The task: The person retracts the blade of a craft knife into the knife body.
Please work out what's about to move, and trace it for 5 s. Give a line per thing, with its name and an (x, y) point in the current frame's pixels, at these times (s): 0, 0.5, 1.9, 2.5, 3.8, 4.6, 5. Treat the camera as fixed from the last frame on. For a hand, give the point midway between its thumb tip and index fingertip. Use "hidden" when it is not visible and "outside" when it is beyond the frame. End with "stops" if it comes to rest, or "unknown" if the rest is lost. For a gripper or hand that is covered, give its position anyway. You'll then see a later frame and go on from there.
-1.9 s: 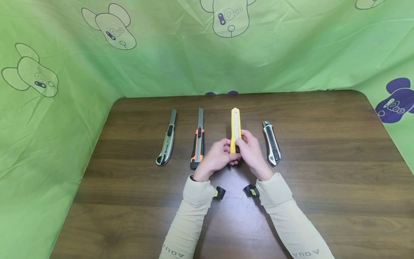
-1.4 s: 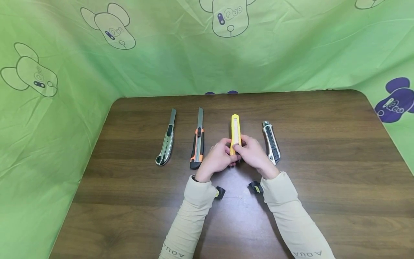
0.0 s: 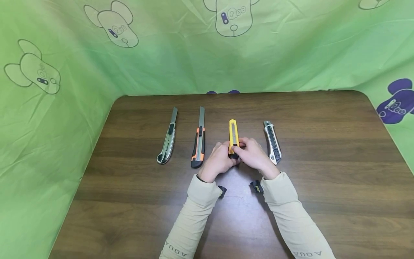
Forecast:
orange and black craft knife: (199, 145) (199, 145) (201, 141) (197, 137) (246, 141) (249, 144) (250, 145)
left hand: (241, 155) (238, 154) (206, 149) (201, 145) (257, 152) (262, 169) (260, 171)
right hand: (240, 143) (241, 143) (243, 144) (243, 144) (249, 128) (255, 126) (256, 127)

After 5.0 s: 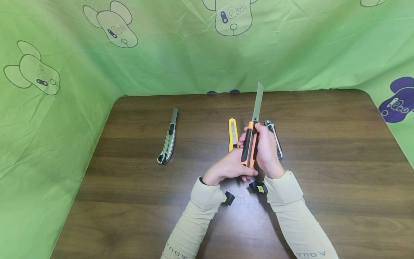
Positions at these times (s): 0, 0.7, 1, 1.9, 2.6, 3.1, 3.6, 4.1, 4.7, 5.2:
right hand: (256, 127) (260, 128) (260, 129) (260, 129) (262, 131) stops

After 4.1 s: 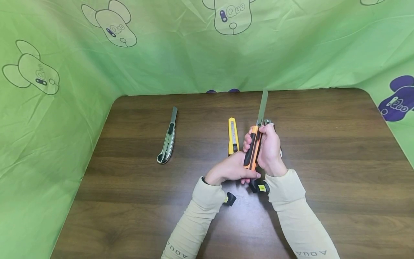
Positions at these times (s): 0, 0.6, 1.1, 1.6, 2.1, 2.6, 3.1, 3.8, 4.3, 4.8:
orange and black craft knife: (253, 148) (253, 148) (252, 148) (252, 147) (251, 146) (251, 146) (250, 145) (246, 137) stops
left hand: (261, 178) (261, 178) (260, 178) (260, 177) (260, 176) (259, 174) (261, 172) (251, 140) (254, 142) (253, 144)
right hand: (261, 132) (261, 132) (261, 133) (260, 133) (259, 133) (260, 134) (258, 134) (250, 129) (253, 131) (253, 132)

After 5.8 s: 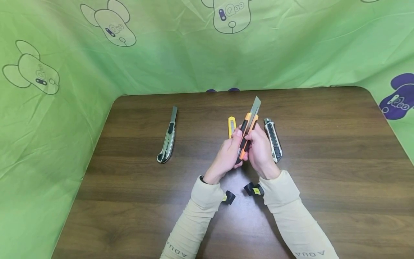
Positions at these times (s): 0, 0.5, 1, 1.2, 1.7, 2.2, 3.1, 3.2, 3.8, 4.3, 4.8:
orange and black craft knife: (246, 136) (246, 135) (245, 134) (244, 133) (242, 131) (237, 129) (226, 129) (224, 130) (201, 133) stops
left hand: (250, 142) (249, 139) (245, 139) (246, 138) (244, 137) (240, 136) (237, 131) (233, 130) (204, 132) (205, 137) (205, 137)
right hand: (249, 132) (247, 130) (245, 130) (245, 129) (242, 131) (239, 133) (232, 136) (230, 139) (236, 137) stops

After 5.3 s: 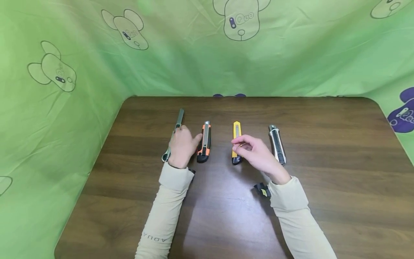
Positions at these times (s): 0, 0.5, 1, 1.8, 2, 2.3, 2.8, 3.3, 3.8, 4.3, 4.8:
silver craft knife with black slider: (177, 129) (175, 137) (170, 137) (226, 123) (226, 127) (221, 129) (223, 133) (222, 137) (220, 137) stops
left hand: (197, 134) (178, 148) (176, 148) (231, 146) (236, 150) (238, 154) (248, 162) (253, 166) stops
right hand: (237, 147) (228, 158) (217, 154) (229, 132) (234, 127) (238, 124) (241, 124) (240, 128) (237, 128) stops

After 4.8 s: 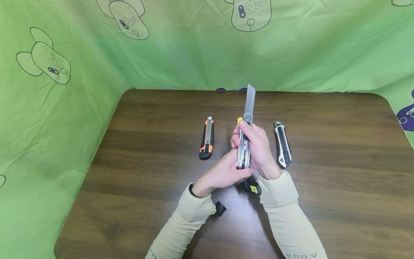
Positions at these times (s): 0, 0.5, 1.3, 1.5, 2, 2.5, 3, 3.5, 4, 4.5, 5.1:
silver craft knife with black slider: (245, 144) (242, 142) (241, 139) (241, 139) (240, 138) (239, 137) (238, 136) stops
left hand: (259, 167) (256, 164) (255, 161) (254, 161) (254, 162) (253, 161) (251, 163) (250, 153) stops
right hand: (243, 126) (240, 127) (238, 130) (238, 130) (236, 131) (234, 132) (232, 132) (234, 129) (234, 131) (234, 133) (232, 135)

